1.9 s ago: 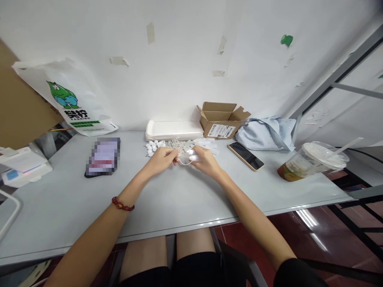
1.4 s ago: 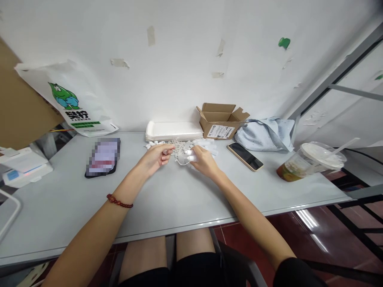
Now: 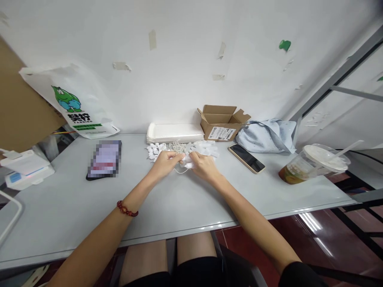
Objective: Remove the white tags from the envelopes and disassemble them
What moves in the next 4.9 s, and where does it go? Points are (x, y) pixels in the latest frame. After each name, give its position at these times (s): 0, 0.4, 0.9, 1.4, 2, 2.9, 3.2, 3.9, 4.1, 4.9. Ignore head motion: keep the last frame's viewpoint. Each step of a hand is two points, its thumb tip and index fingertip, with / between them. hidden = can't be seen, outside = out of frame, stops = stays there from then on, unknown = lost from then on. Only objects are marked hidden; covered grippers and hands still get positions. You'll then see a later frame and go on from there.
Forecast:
bunch of translucent plastic tubes: (188, 162) (187, 162) (189, 161) (192, 158) stops
white string: (181, 172) (180, 172) (181, 171) (184, 167) (187, 169) (192, 171) (190, 169) (190, 172) (192, 167) (192, 167)
handful of white caps: (182, 156) (183, 158) (185, 159) (175, 154) (177, 163) (177, 163) (178, 164) (179, 167) (161, 153) (149, 151)
left hand: (185, 154)/(181, 165) (184, 155)/(180, 165) (186, 154)/(181, 166) (178, 151)/(174, 159) (193, 161)/(191, 165) (192, 161)/(187, 167) (191, 159)/(185, 169) (188, 157)/(181, 169) (163, 146)/(164, 148) (138, 141)/(145, 140)
right hand: (193, 162)/(191, 160) (192, 161)/(190, 159) (194, 162)/(190, 159) (197, 159)/(194, 156) (195, 160)/(193, 156) (197, 157)/(196, 153) stops

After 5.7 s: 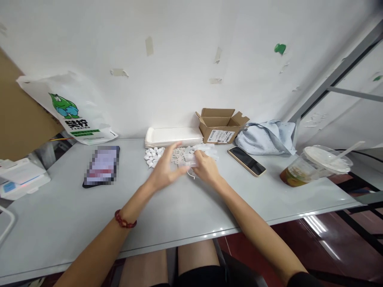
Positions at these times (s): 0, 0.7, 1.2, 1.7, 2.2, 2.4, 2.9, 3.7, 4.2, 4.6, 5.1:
bunch of translucent plastic tubes: (191, 163) (196, 159) (200, 158) (209, 148) (207, 148) (207, 148) (204, 149) hidden hidden hidden hidden
white string: (190, 175) (189, 165) (191, 163) (170, 144) hidden hidden hidden hidden hidden hidden hidden
left hand: (185, 165)/(182, 144) (187, 166)/(179, 175) (189, 164)/(176, 171) (165, 142)/(168, 147) (167, 155)/(168, 151) (169, 161)/(170, 163) (146, 174)/(134, 164) (149, 166)/(145, 159) (149, 167)/(145, 160) stops
right hand: (196, 164)/(193, 158) (202, 161)/(196, 156) (204, 159)/(199, 154) (210, 153)/(211, 150) (206, 150)/(209, 148) (206, 150)/(208, 148) (200, 151)/(206, 146) (201, 148)/(206, 144) (206, 145)/(209, 144) (215, 143)/(212, 146) (231, 140)/(221, 145)

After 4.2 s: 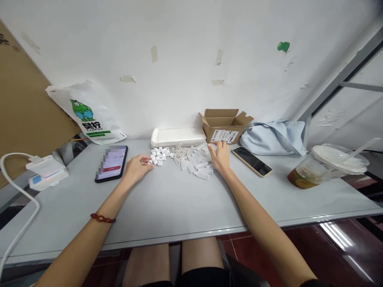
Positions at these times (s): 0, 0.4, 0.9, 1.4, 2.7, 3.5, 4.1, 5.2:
left hand: (154, 165)/(150, 159) (152, 167)/(149, 160) (152, 167)/(148, 159) (151, 166)/(148, 159) (147, 166)/(150, 160) (150, 162)/(150, 158) (178, 157)/(181, 161) (169, 149)/(169, 152)
right hand: (209, 145)/(212, 144) (218, 143)/(215, 146) (234, 139)/(224, 145) (240, 138)/(228, 144) (237, 138)/(226, 144) (223, 140)/(220, 146) (182, 168)/(182, 168) (192, 154)/(190, 152)

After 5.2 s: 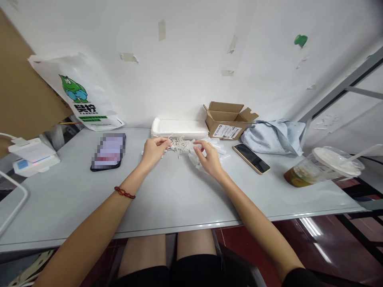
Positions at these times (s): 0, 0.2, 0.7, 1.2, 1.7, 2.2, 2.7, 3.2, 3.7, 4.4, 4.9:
translucent plastic tube: hidden hidden hidden (185, 147) (180, 155) (167, 181) (162, 180) (165, 165) (163, 170) (157, 171) (157, 173)
left hand: (172, 141)/(171, 144) (174, 141)/(173, 143) (177, 141)/(177, 144) (180, 143)/(180, 145) (179, 149)/(177, 153) (166, 172)/(165, 175) (163, 172)/(165, 171) (165, 166)/(165, 161) (168, 177)/(170, 164) (161, 180)/(161, 166) (159, 181)/(161, 167)
right hand: (195, 148)/(192, 145) (195, 148)/(191, 145) (195, 147)/(192, 143) (189, 154)/(192, 153) (158, 249)/(154, 253) (181, 282)/(183, 280) unknown

